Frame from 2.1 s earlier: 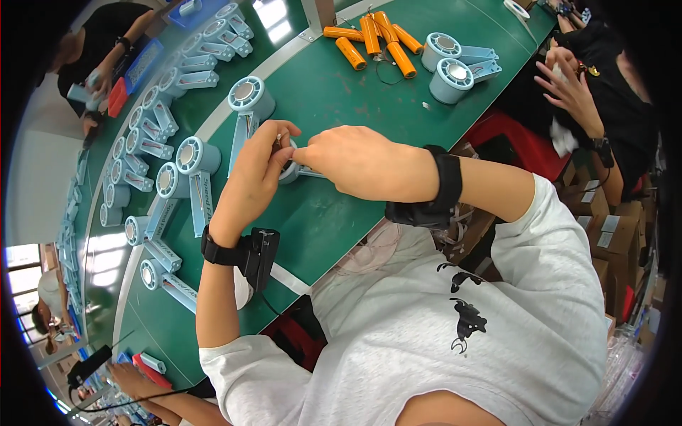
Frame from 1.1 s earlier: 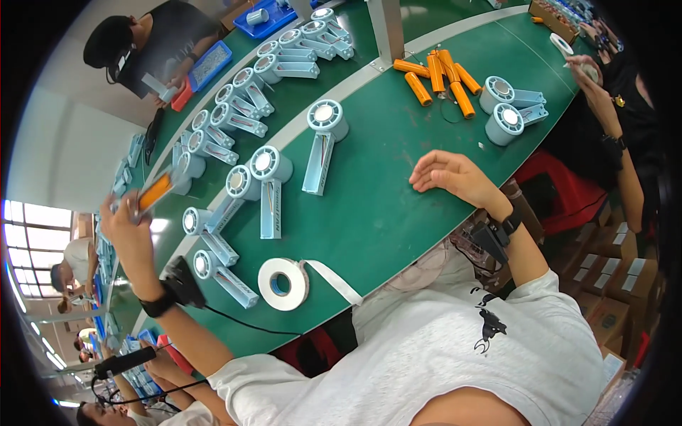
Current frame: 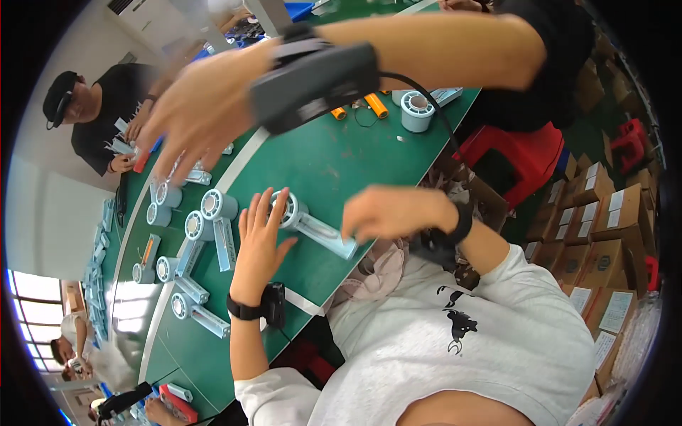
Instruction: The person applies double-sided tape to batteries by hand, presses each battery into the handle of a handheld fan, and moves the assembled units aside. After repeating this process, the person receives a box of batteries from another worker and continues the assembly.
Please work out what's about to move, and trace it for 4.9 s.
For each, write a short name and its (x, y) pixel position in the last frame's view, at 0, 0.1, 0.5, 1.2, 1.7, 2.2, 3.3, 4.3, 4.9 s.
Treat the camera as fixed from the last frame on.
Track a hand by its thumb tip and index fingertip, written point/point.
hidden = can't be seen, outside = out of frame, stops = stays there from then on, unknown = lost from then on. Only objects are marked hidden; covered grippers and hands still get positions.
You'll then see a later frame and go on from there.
light blue handheld fan: (304, 220) (307, 220) (313, 216) (318, 218) (309, 214) (309, 214) (309, 214) (309, 214) (291, 233)
white double-sided tape roll: (242, 303) (242, 303) (242, 303) (242, 303) (249, 303) (246, 303) (262, 260) (239, 291) (239, 291)
orange battery: (338, 112) (338, 112) (324, 122) (357, 214) (317, 274) (270, 306) (280, 239) (322, 218) (317, 229)
left hand: (285, 241)/(284, 196) (294, 236)/(291, 194) (300, 228)/(315, 209) (315, 224)/(309, 213) (276, 313)/(253, 298) (268, 306)/(245, 303) (297, 272)/(274, 262) (288, 242)/(287, 229) (282, 228)/(286, 219)
right hand: (356, 228)/(351, 223) (338, 155)/(339, 152) (329, 133)/(331, 125) (368, 223)/(358, 202) (349, 292)/(333, 280) (280, 309)/(269, 307) (277, 230)/(268, 211) (335, 214)/(315, 194) (322, 236)/(311, 234)

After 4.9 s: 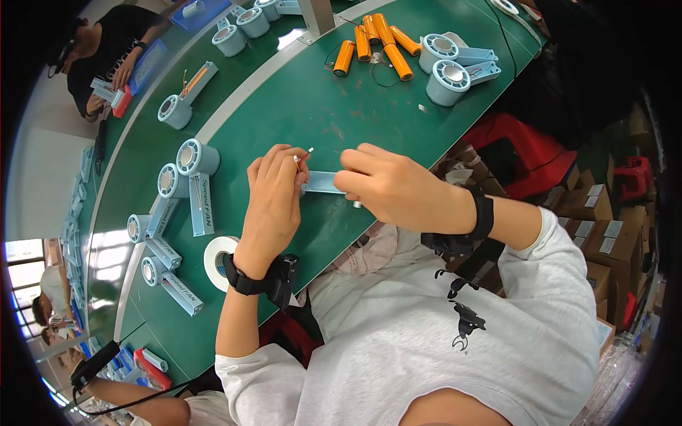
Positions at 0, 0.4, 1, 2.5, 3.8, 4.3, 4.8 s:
light blue handheld fan: (314, 181) (309, 182) (117, 128) (194, 54) stops
white double-sided tape roll: (222, 263) (222, 263) (222, 263) (187, 261) (213, 224) (202, 226) (232, 272)
orange battery: (358, 172) (346, 186) (106, 101) (211, 34) stops
orange battery: (343, 58) (343, 58) hidden (240, 250) (213, 192) (207, 182) (248, 107)
left hand: (300, 176)/(308, 164) (300, 186)/(298, 159) (119, 145)/(113, 125) (233, 271)/(193, 263) (261, 241)/(226, 221) (253, 230)/(217, 220) (260, 283)/(234, 269)
right hand: (351, 189)/(342, 182) (341, 196)/(314, 183) (317, 68)/(327, 61) (235, 263)/(246, 257) (227, 193)/(228, 169) (216, 164)/(216, 152) (251, 94)/(249, 90)

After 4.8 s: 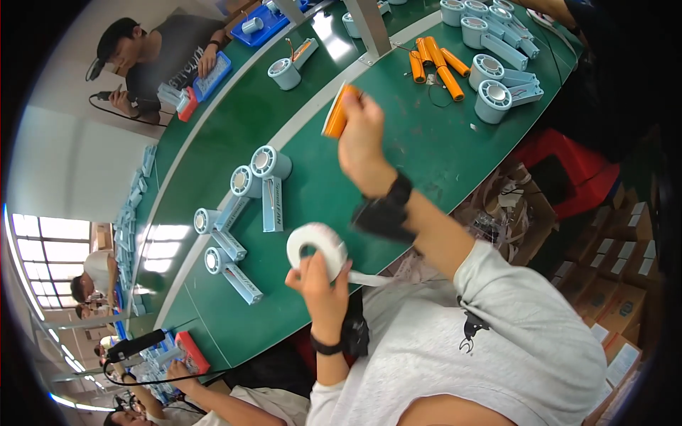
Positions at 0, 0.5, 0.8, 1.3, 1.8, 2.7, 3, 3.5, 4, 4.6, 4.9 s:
light blue handheld fan: (272, 179) (272, 179) (290, 176) (334, 179) (345, 183) (332, 173) (248, 97) (281, 91) stops
white double-sided tape roll: (315, 251) (283, 277) (283, 277) (283, 277) (283, 277) (283, 277) (283, 277) (287, 271) (302, 258) (256, 207) (274, 199)
orange battery: (340, 112) (370, 165) (404, 166) (451, 157) (376, 181) (360, 179) (270, 82) (300, 79) stops
orange battery: (417, 66) (417, 66) (417, 66) (417, 66) (417, 66) (417, 66) (426, 88) (444, 135) (361, 247) (375, 227) (370, 173)
left hand: (334, 262)/(313, 250) (260, 213)/(250, 199) (291, 170)/(286, 147) (321, 201)/(324, 178) (341, 190)/(339, 181) (321, 196)/(329, 155) (237, 124)/(233, 94) (298, 285)/(270, 258) (326, 267)/(295, 253) (292, 226)/(265, 210) (305, 223)/(281, 204)
right hand: (333, 98)/(330, 94) (370, 158)/(360, 135) (409, 171)/(399, 144) (456, 163)/(456, 136) (384, 189)/(374, 172) (363, 178)/(349, 172) (396, 64)/(405, 60) (439, 145)/(436, 116) (347, 269)/(350, 258) (364, 244)/(368, 236) (363, 174)/(358, 175)

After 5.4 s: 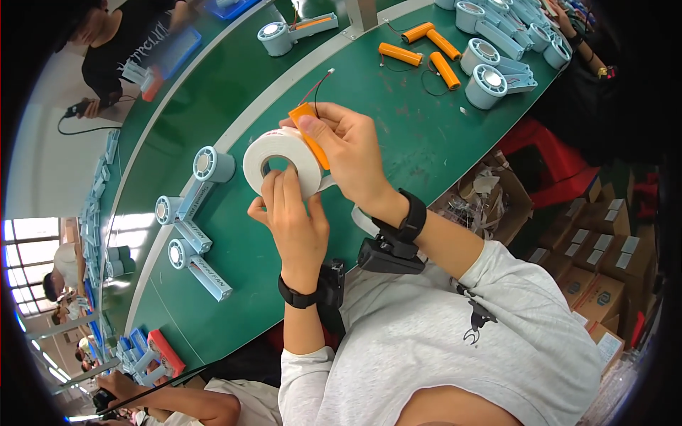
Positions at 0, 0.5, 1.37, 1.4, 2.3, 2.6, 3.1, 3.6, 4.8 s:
light blue handheld fan: (494, 85) (494, 85) (495, 80) (497, 85) (354, 151) (355, 150) (346, 152) (281, 36) (301, 23)
white double-sided tape roll: (281, 167) (297, 172) (261, 220) (261, 220) (261, 220) (261, 220) (261, 220) (261, 220) (218, 225)
orange battery: (312, 135) (342, 118) (540, 146) (543, 149) (398, 147) (407, 149) (385, 153) (303, 31) (290, 33)
orange battery: (400, 54) (400, 54) (400, 54) (400, 54) (400, 54) (400, 54) (400, 54) (409, 52) (385, 235)
left hand: (316, 193)/(293, 165) (330, 198)/(310, 170) (479, 104)/(467, 66) (482, 100)/(468, 65) (350, 164)/(352, 150) (350, 157)/(350, 148) (339, 140)/(339, 134) (258, 74)/(257, 40) (256, 234)/(225, 222)
right hand: (302, 118)/(289, 120) (341, 85)/(320, 87) (548, 155)/(555, 140) (548, 158)/(556, 142) (410, 150)/(406, 139) (420, 159)/(419, 151) (376, 151)/(360, 151) (410, 72)/(404, 56) (373, 262)/(381, 246)

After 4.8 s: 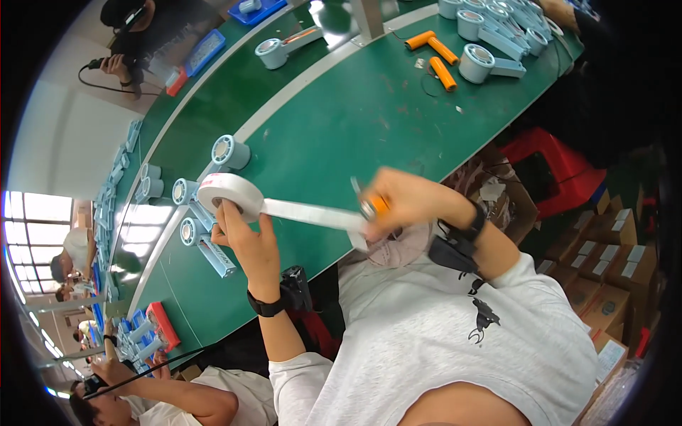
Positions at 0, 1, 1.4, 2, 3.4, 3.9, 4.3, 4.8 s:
light blue handheld fan: (226, 160) (226, 160) (226, 160) (310, 115) (333, 103) (277, 49) (313, 19) (313, 19)
white double-sided tape roll: (230, 197) (311, 174) (261, 225) (261, 237) stops
orange battery: (376, 207) (335, 110) (339, 64) (351, 45) (356, 107) (287, 48) (334, 8) (334, 8)
orange battery: (443, 50) (443, 50) (443, 50) (443, 50) (443, 50) (443, 50) (429, 45) (292, 150)
orange battery: (442, 73) (442, 73) (442, 73) (442, 73) (442, 73) (442, 73) (389, 105) (311, 160)
left hand: (263, 210)/(236, 195) (338, 193)/(318, 175) (280, 240)/(265, 233) (299, 113)/(274, 104) (322, 155)/(332, 120) (270, 82)/(264, 55) (412, 49)/(400, 47) (314, 156)/(311, 145)
right hand: (368, 239)/(377, 227) (324, 108)/(315, 108) (359, 73)/(341, 75) (389, 110)/(384, 86) (364, 145)/(343, 122) (473, 132)/(475, 112) (419, 68)/(425, 66) (330, 113)/(329, 99)

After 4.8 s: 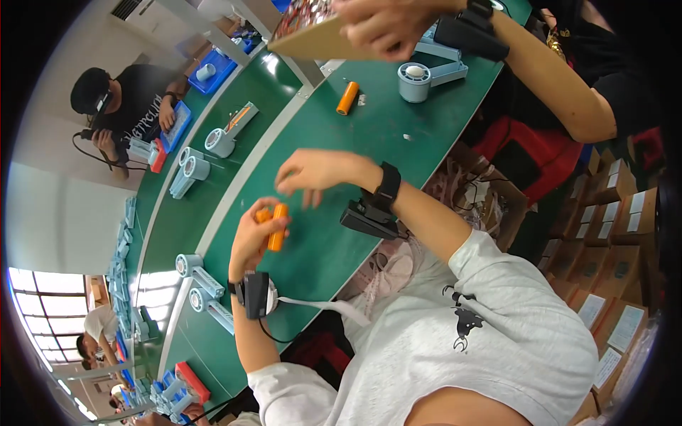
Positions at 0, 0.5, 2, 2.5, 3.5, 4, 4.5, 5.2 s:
orange battery: (347, 98) (282, 225) hidden (240, 265) stops
orange battery: (263, 218) (206, 258) stops
orange battery: (278, 227) (217, 264) stops
cardboard box of batteries: (318, 30) (318, 30) (318, 30) (344, 76) (270, 127) stops
bunch of orange batteries: hidden hidden hidden hidden (303, 95) (259, 176) (285, 171) (285, 171)
bunch of orange batteries: hidden hidden hidden hidden hidden hidden (322, 94) (293, 162)
left hand: (284, 218)/(281, 206) (214, 200)/(193, 196) (254, 136)/(250, 139) (295, 88)/(277, 77) (220, 302)/(217, 280) (215, 317)/(215, 292) (216, 321)/(216, 296) (212, 325)/(213, 298)
right hand: (290, 173)/(288, 158) (301, 236)/(292, 232) (429, 143)/(427, 116) (382, 211)/(379, 202) (303, 74)/(318, 73) (266, 135)/(285, 129) (313, 88)/(327, 77) (271, 142)/(283, 128)

